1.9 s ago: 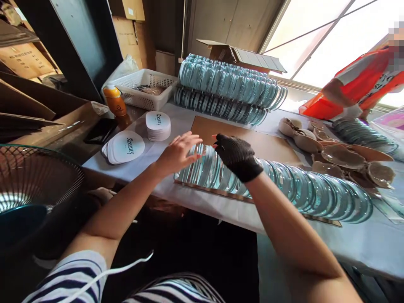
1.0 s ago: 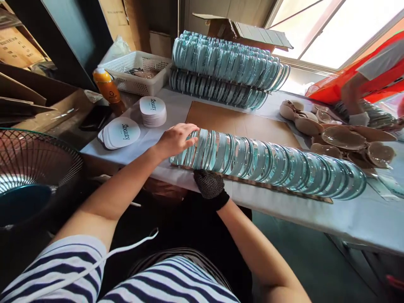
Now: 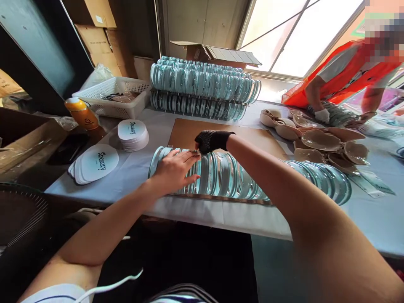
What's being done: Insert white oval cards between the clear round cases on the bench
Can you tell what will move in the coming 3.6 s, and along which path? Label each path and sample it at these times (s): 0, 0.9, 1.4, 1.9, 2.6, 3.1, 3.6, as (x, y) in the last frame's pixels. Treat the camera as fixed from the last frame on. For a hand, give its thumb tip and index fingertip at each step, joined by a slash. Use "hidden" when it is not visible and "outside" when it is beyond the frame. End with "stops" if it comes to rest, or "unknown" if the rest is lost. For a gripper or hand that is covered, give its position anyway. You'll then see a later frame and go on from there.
left hand: (198, 174)/(201, 157) (212, 176)/(215, 156) (217, 179)/(219, 159) (210, 176)/(215, 158) (229, 179)/(230, 157) (231, 178)/(230, 156) (248, 185)/(251, 161)
right hand: (204, 151)/(197, 150) (224, 158)/(221, 153) (228, 181)/(225, 182) (234, 190)/(228, 187) (238, 162)/(234, 161) (239, 203)/(235, 202) (256, 164)/(248, 159)

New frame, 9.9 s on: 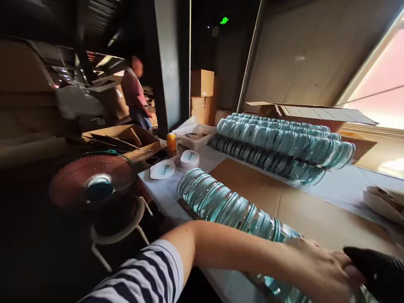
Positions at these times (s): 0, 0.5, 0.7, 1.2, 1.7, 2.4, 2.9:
left hand: outside/(377, 281) outside/(349, 281) outside/(345, 279) outside outside outside outside

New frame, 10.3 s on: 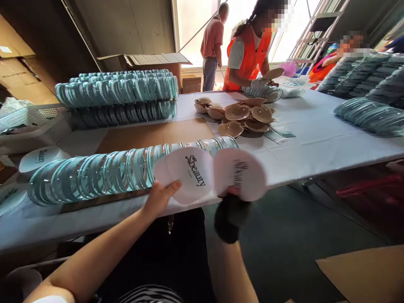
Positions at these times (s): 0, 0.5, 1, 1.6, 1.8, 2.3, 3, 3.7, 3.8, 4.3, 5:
stack of white oval cards: (186, 175) (233, 120) (234, 123) (234, 121) (225, 130) (212, 117) (209, 124) (195, 128) (194, 126) (187, 123) (188, 125)
white oval card: (240, 174) (250, 170) (233, 153) hidden hidden hidden hidden hidden hidden hidden hidden
white oval card: hidden hidden hidden hidden (240, 126) (233, 177) (218, 157) hidden hidden hidden hidden
white oval card: hidden hidden hidden hidden hidden hidden hidden (206, 124) (206, 123) (210, 175) hidden
left hand: (181, 178)/(178, 169) (230, 120)/(230, 116) (230, 123)/(229, 121) (234, 124)/(232, 123) (225, 134)/(223, 135) (207, 119)/(207, 114) (205, 125)/(205, 119) (196, 134)/(197, 134) (194, 133)/(196, 132) (185, 126)/(183, 120) (185, 128)/(183, 122)
right hand: (223, 186)/(223, 177) (258, 169)/(262, 177) (237, 159)/(237, 163) (263, 137)/(269, 129) (247, 136)/(258, 123) (249, 181)/(252, 188) (220, 161)/(219, 163) (214, 137)/(221, 122) (222, 137)/(227, 131) (217, 178)/(219, 174) (204, 165)/(204, 169)

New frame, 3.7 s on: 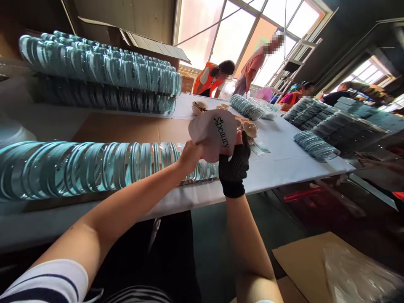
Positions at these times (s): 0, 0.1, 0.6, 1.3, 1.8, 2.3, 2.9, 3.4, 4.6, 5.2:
stack of white oval cards: (211, 135) (211, 133) (199, 127) (199, 130) (198, 131) (181, 123) (179, 124) (178, 126) (160, 124) (158, 124)
white oval card: (222, 133) (221, 132) (214, 180) hidden hidden hidden hidden hidden hidden hidden
white oval card: hidden hidden hidden hidden (205, 130) (208, 182) (189, 164) hidden hidden hidden
left hand: (212, 141)/(211, 140) (211, 139)/(211, 139) (196, 130)/(194, 123) (196, 131)/(193, 125) (199, 134)/(197, 133) (180, 125)/(179, 121) (177, 127)/(176, 123) (177, 128)/(177, 125) (155, 124)/(156, 118) (153, 124)/(154, 118)
right hand: (227, 147)/(233, 134) (234, 147)/(236, 143) (222, 183)/(221, 179) (206, 169)/(204, 172) (221, 142)/(228, 130) (220, 184)/(223, 186) (195, 166)/(197, 170) (188, 175)/(184, 175) (177, 173)/(180, 170) (172, 170)/(173, 172)

